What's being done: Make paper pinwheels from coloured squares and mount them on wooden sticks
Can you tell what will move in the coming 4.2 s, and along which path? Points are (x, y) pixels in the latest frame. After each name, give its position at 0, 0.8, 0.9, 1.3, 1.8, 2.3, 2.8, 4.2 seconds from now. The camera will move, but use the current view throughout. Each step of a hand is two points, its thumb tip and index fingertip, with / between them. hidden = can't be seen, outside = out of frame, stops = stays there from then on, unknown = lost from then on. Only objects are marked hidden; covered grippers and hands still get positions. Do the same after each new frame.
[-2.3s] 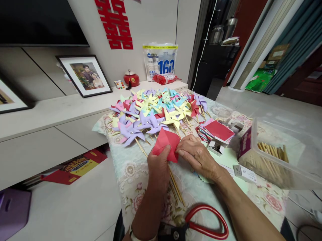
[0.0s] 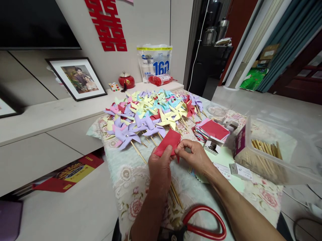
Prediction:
red paper square: (169, 143) (176, 149) (177, 151) (180, 153) (179, 147) (175, 147) (169, 149) (168, 150)
left hand: (173, 145)/(170, 144) (178, 150)/(173, 150) (179, 151)/(173, 151) (180, 154)/(174, 151) (180, 150)/(179, 145) (178, 149)/(176, 145) (170, 146)/(170, 144) (172, 147)/(172, 146)
right hand: (177, 149)/(178, 155) (186, 139)/(184, 130) (184, 143)/(182, 131) (182, 154)/(179, 133) (179, 147)/(179, 129) (178, 148)/(177, 134) (181, 150)/(177, 148) (180, 154)/(175, 156)

